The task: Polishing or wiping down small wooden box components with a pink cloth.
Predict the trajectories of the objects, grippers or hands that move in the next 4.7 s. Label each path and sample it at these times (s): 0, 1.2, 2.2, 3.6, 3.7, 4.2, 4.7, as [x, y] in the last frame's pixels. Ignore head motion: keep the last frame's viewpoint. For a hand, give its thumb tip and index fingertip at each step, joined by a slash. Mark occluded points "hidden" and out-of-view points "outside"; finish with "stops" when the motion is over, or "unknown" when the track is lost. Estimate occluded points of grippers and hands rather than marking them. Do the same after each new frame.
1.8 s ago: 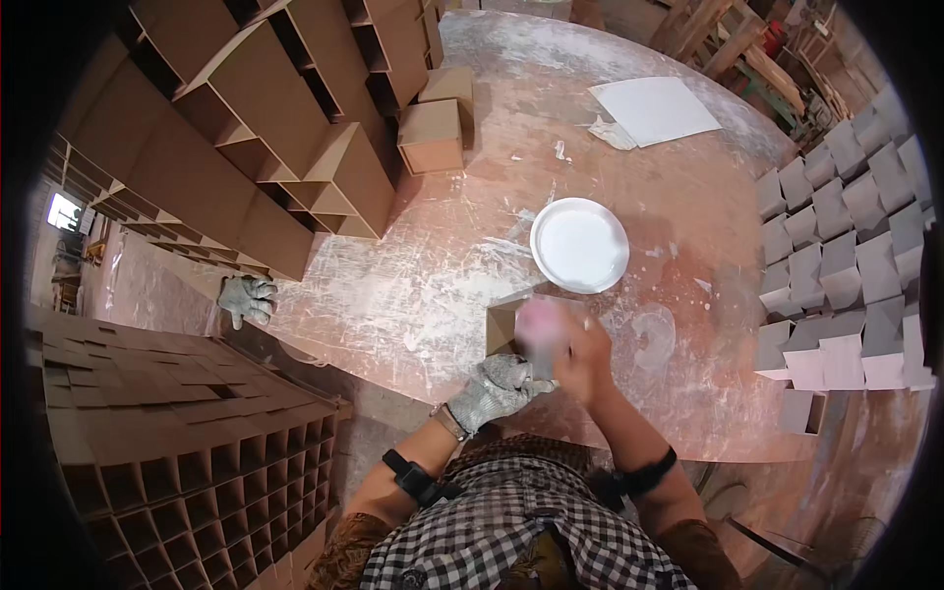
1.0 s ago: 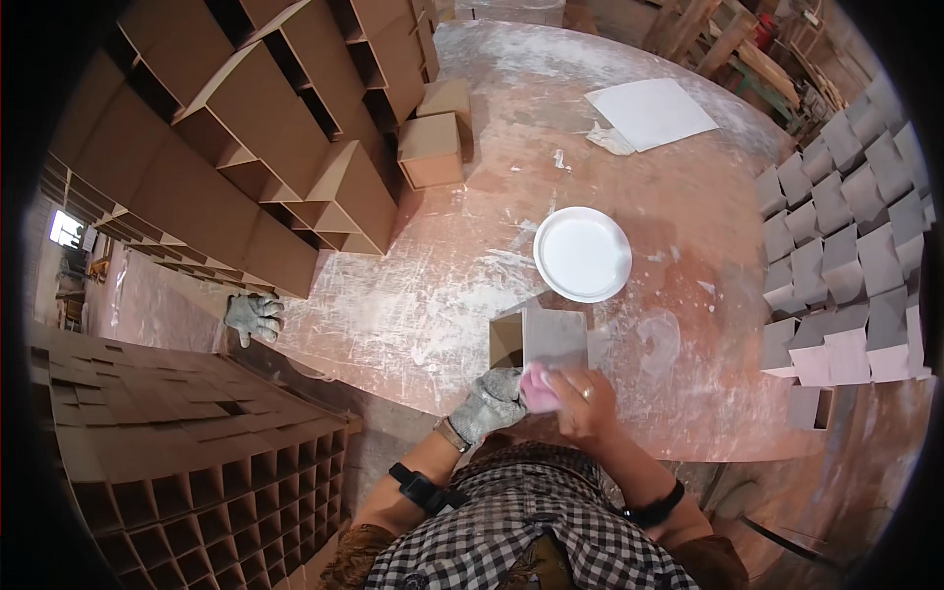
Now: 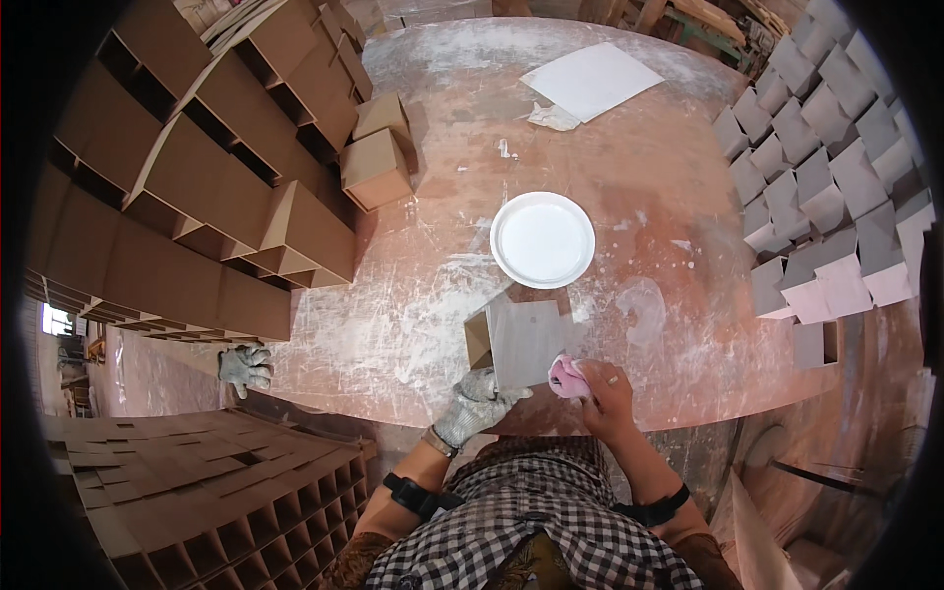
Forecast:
small open wooden box: [516, 339] [519, 336] [525, 336] [488, 339] [482, 337] [488, 326] [490, 347]
pink cloth-wrapped applicator: [568, 378] [531, 284] [550, 400] [611, 383] [606, 385] [505, 391] [614, 331]
left hand: [529, 394]/[522, 379] [537, 391]/[531, 373] [534, 391]/[534, 377] [490, 403]/[503, 378] [484, 399]/[497, 376] [488, 391]/[500, 380] [479, 415]/[497, 396]
right hand: [588, 383]/[576, 359] [552, 303]/[537, 273] [567, 406]/[555, 384] [620, 380]/[622, 355] [613, 377]/[615, 350] [535, 400]/[516, 364] [616, 337]/[623, 289]

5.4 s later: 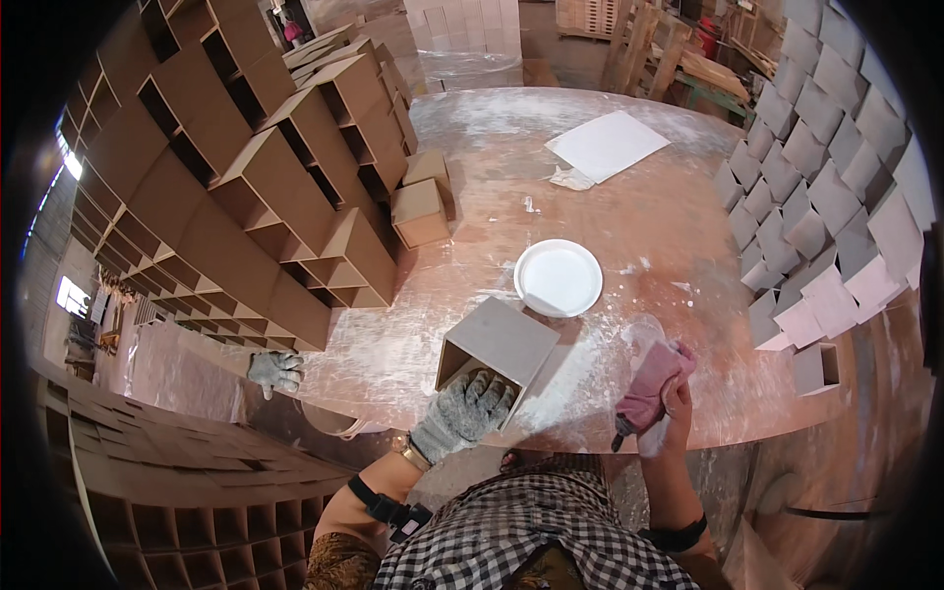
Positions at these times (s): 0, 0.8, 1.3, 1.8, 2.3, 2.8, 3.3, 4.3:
small open wooden box: [499, 351] [494, 370] [499, 363] [522, 356] [528, 377] [526, 379] [523, 368] [520, 364]
pink cloth-wrapped applicator: [653, 385] [610, 406] [599, 397] [598, 307] [575, 297] [591, 289] [605, 318] [556, 335]
left hand: [490, 412]/[506, 388] [487, 367]/[485, 355] [505, 406]/[499, 384] [539, 400]/[535, 388] [547, 416]/[545, 406] [541, 418]/[535, 409] [537, 409]/[530, 396] [535, 408]/[533, 391]
right hand: [671, 377]/[665, 354] [614, 396]/[610, 383] [617, 385]/[597, 367] [600, 316]/[601, 298] [573, 294]/[581, 293] [592, 291]/[593, 276] [604, 324]/[605, 304] [566, 352]/[560, 323]

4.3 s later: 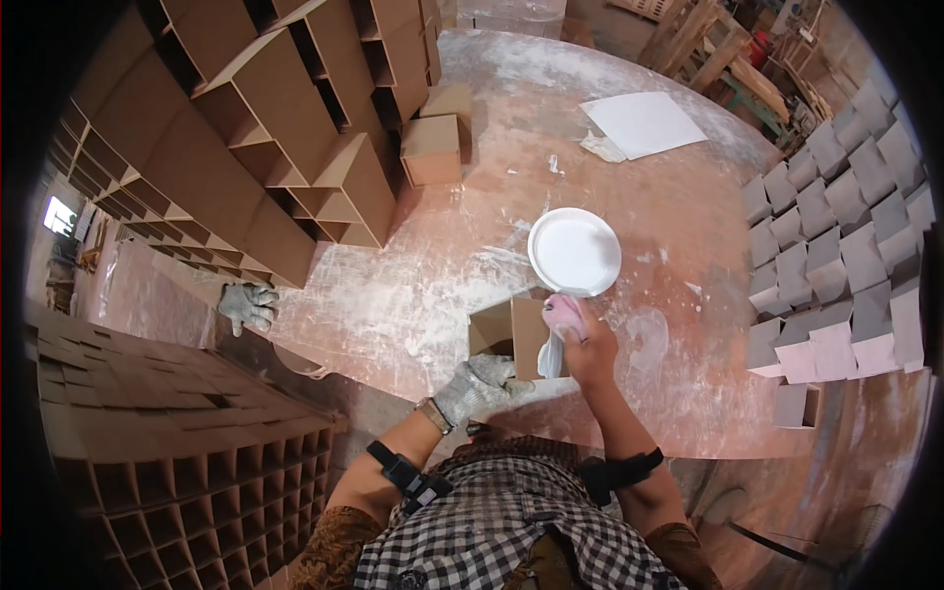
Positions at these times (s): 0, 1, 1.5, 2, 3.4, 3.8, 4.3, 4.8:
pink cloth-wrapped applicator: [563, 316] [527, 352] [530, 375] [532, 373] [537, 385] [551, 356] [556, 367] [552, 373]
right hand: [570, 335]/[570, 304] [546, 363]/[538, 336] [556, 383]/[544, 352] [559, 379]/[536, 358] [553, 379]/[542, 358] [568, 366]/[561, 343] [571, 375]/[565, 352] [567, 378]/[561, 355]

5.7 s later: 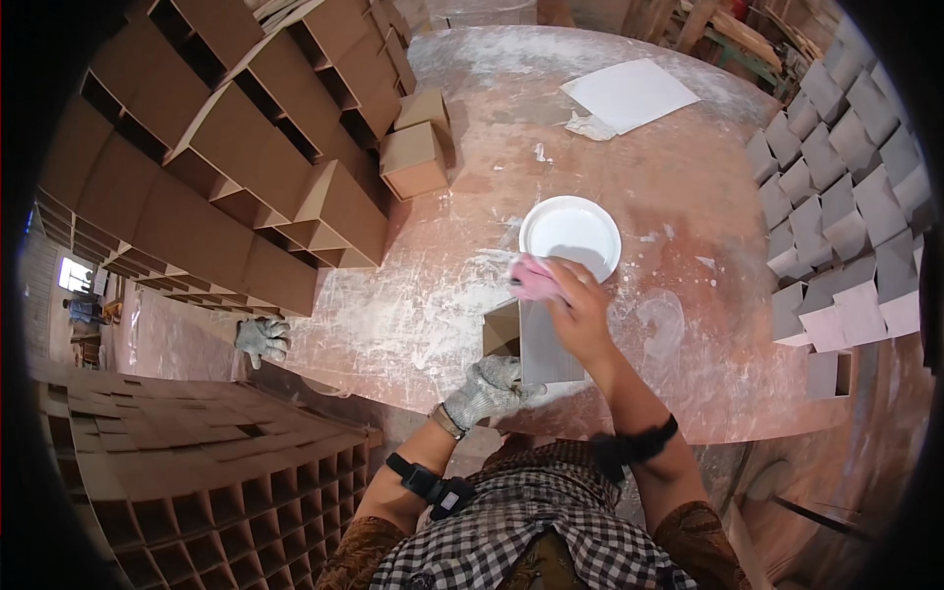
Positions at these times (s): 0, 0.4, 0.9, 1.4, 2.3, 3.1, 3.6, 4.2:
small open wooden box: [533, 338] [537, 339] [533, 338] [532, 337] [517, 342] [490, 336] [473, 338] [481, 368]
pink cloth-wrapped applicator: [537, 280] [513, 433] [549, 304] [577, 353] [650, 399] [509, 436] [646, 385] [610, 326]
left hand: [542, 390]/[531, 385] [541, 396]/[541, 377] [538, 392]/[529, 385] [535, 395]/[533, 377] [509, 402]/[510, 377] [486, 400]/[499, 380] [464, 398]/[479, 378] [475, 420]/[496, 397]
right hand: [553, 293]/[544, 262] [543, 435]/[519, 418] [569, 316]/[557, 285] [587, 368]/[583, 336] [661, 401]/[663, 370] [530, 444]/[527, 386] [676, 378]/[666, 350] [614, 321]/[614, 285]

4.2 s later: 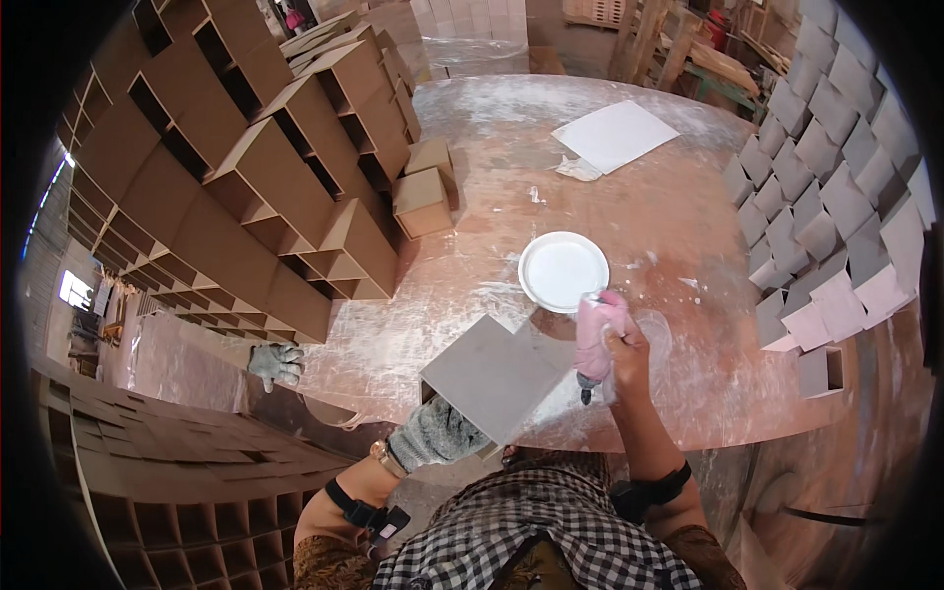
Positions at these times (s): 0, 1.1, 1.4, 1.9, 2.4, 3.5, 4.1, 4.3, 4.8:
small open wooden box: [487, 379] [511, 363] [503, 361] [531, 372] stops
pink cloth-wrapped applicator: [599, 335] [593, 396] [584, 394] [560, 395] [568, 406] [545, 407] [540, 364] [525, 408] [550, 364]
left hand: [482, 428]/[501, 404] [497, 408]/[494, 365] [504, 412]/[505, 392] [530, 416]/[531, 404] [537, 417]/[537, 407] [535, 422]/[534, 408] [543, 419]/[540, 404] stops
right hand: [602, 330]/[600, 300] [611, 378]/[589, 373] [595, 384]/[580, 365] [569, 396]/[566, 374] [574, 394]/[577, 384] [555, 386]/[559, 384] [550, 346]/[558, 352] [530, 392]/[536, 390] [559, 369]/[560, 347]

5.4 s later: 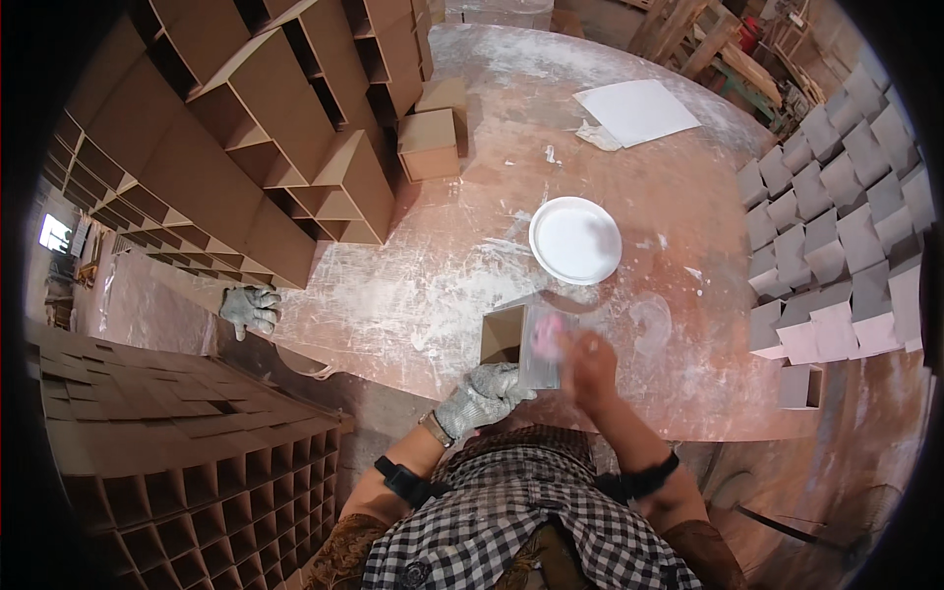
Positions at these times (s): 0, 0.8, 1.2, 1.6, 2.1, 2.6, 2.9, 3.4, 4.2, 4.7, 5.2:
pink cloth-wrapped applicator: [549, 336] [570, 300] [561, 373] [544, 391] [524, 383] [545, 291] [533, 389] [552, 311] [542, 297] [554, 406] [585, 323]
right hand: [561, 351]/[556, 327] [588, 318]/[582, 290] [579, 379]/[566, 356] [564, 395]/[546, 375] [545, 392]/[530, 371] [569, 310]/[556, 279] [558, 394]/[535, 379] [572, 333]/[563, 305] [555, 312]/[552, 280] [572, 410]/[568, 383] [595, 336]/[594, 307]

